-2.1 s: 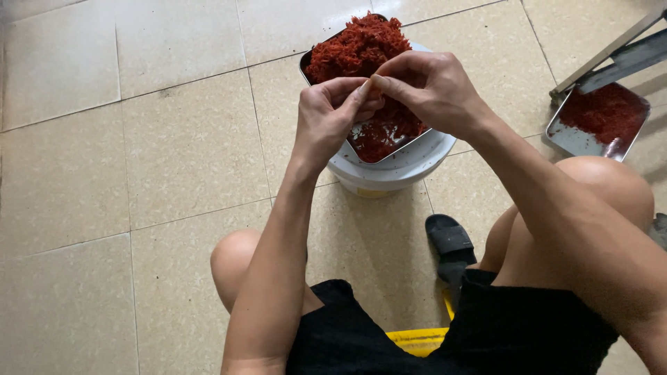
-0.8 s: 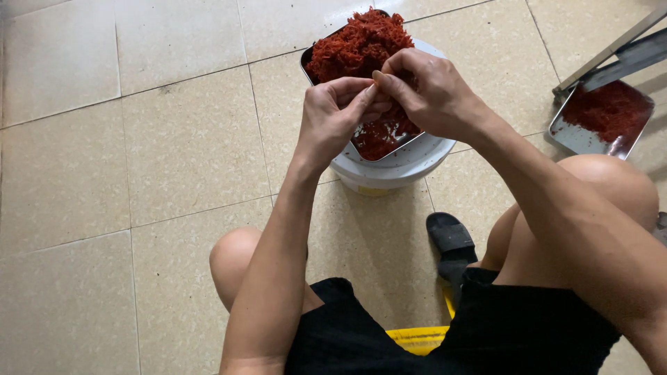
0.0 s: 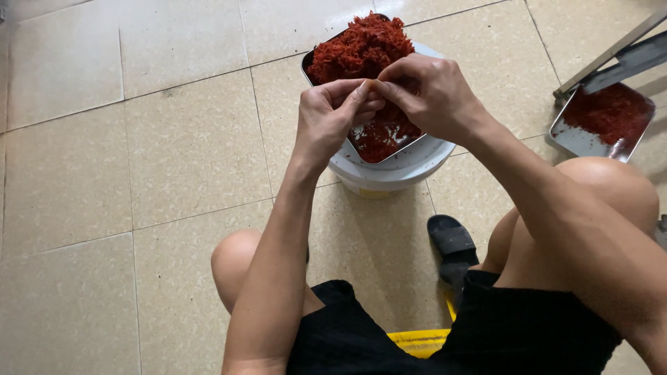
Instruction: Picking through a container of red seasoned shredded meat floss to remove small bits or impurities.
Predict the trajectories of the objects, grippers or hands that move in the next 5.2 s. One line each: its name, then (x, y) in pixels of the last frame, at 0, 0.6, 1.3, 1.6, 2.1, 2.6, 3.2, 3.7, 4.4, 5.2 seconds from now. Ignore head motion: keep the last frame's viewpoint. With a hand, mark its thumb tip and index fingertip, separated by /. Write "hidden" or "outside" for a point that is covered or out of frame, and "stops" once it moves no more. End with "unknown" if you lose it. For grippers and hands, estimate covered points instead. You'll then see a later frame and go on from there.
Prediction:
small piece of red meat floss: (371, 83) (372, 78) (371, 83) (372, 84) (370, 84) (375, 86) (369, 88) (374, 84) (361, 103) hidden
left hand: (366, 89)/(373, 81) (370, 88)/(374, 80) (369, 90)/(375, 83) (372, 90)/(378, 84) (362, 86)/(368, 79) (373, 92)/(381, 85) (363, 85)/(369, 84) (369, 91)/(374, 86) (355, 98)/(360, 105) (374, 144)/(375, 137)
right hand: (381, 87)/(381, 81) (381, 79)/(380, 80) (379, 76)/(378, 78) (377, 79)/(380, 78) (389, 70)/(389, 70) (381, 84)/(381, 83) (384, 83)/(384, 77) (381, 87)/(382, 84) (384, 100)/(386, 94) (417, 128)/(403, 122)

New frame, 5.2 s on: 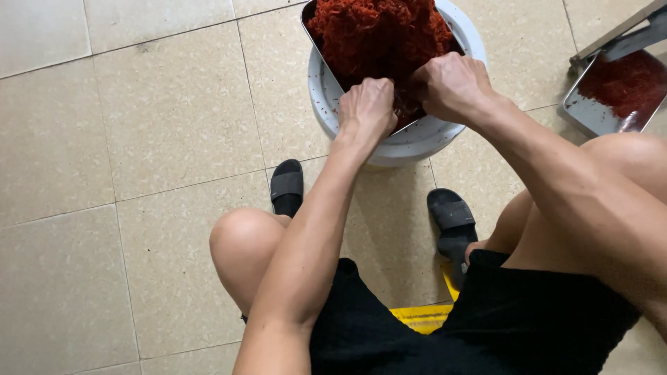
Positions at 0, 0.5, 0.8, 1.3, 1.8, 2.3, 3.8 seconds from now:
thin shred of red meat floss: hidden hidden (404, 69) (404, 54) (402, 50) (400, 51) hidden
left hand: (380, 109)/(382, 102) (373, 103)/(373, 98) (395, 81)/(398, 69) (397, 57)/(400, 56) (397, 56)/(401, 53) (395, 58)/(398, 47) (366, 110)/(372, 103)
right hand: (429, 92)/(413, 84) (419, 88)/(412, 80) (417, 72)/(415, 67) (418, 60)/(410, 57) (411, 58)/(408, 45) (411, 60)/(410, 54) (420, 96)/(396, 86)

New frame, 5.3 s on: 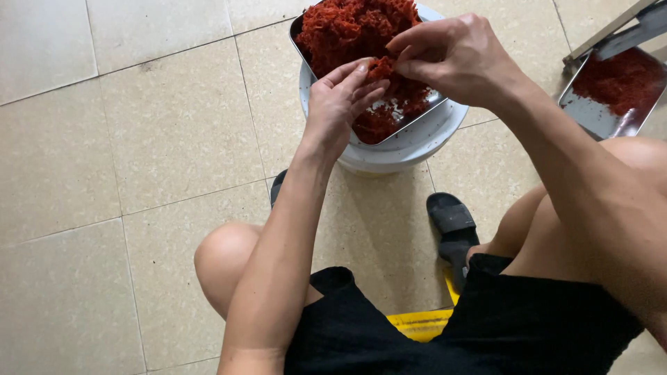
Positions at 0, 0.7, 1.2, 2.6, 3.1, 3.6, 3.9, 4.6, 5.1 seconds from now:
small clump of red meat floss: (380, 69) (367, 73) (393, 65) (387, 60) (366, 66) hidden hidden hidden hidden
small strip of red meat floss: hidden hidden hidden hidden hidden hidden (378, 83) (381, 75) (385, 66)
left hand: (363, 64)/(373, 58) (361, 63)/(364, 63) (385, 60)/(391, 62) (383, 68)/(388, 67) (363, 68)/(368, 69) (375, 84)/(375, 98) (375, 68)/(383, 89) (375, 56)/(378, 93) (374, 63)/(378, 77)
right hand: (402, 66)/(393, 48) (413, 53)/(405, 26) (402, 65)/(391, 21) (401, 66)/(397, 57) (408, 50)/(404, 43) (404, 88)/(396, 81) (388, 86)/(389, 79) (394, 75)/(393, 69) (402, 69)/(397, 62)

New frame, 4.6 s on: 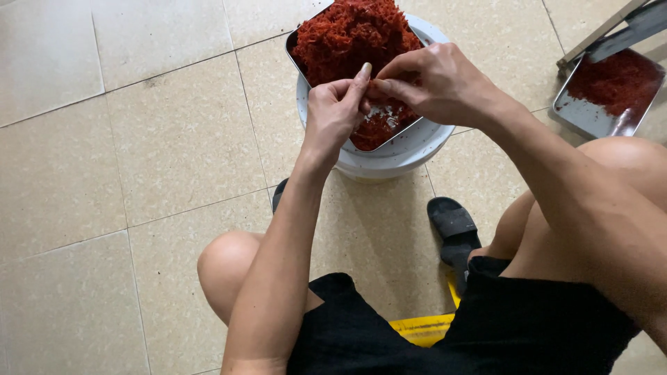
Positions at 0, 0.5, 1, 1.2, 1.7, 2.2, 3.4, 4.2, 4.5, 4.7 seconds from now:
left hand: (365, 68)/(370, 103) (365, 74)/(370, 87) (364, 79)/(367, 77) (354, 77)/(358, 73) (369, 83)/(371, 80) (362, 93)/(364, 94) (354, 79)/(366, 73) (364, 84)/(373, 78) stops
right hand: (385, 84)/(384, 79) (393, 78)/(388, 73) (401, 66)/(395, 64) (403, 69)/(398, 67) (387, 82)/(384, 76) (395, 86)/(398, 78) (393, 70)/(395, 67) (397, 58)/(402, 55) (382, 81)/(385, 74) (383, 77)/(385, 72)

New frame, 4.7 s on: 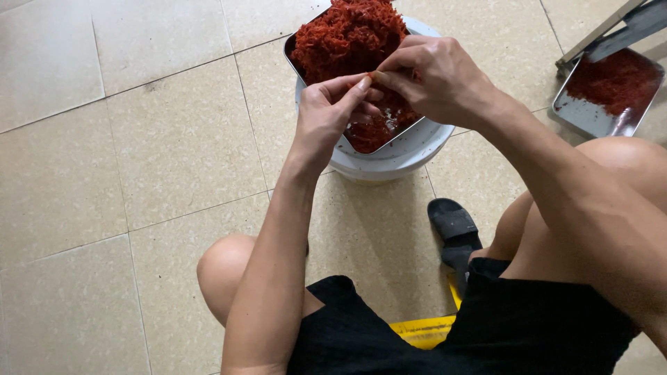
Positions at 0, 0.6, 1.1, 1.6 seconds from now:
right hand: (380, 78)/(382, 73) (381, 77)/(383, 69) (388, 65)/(394, 60) (389, 67)/(392, 64)

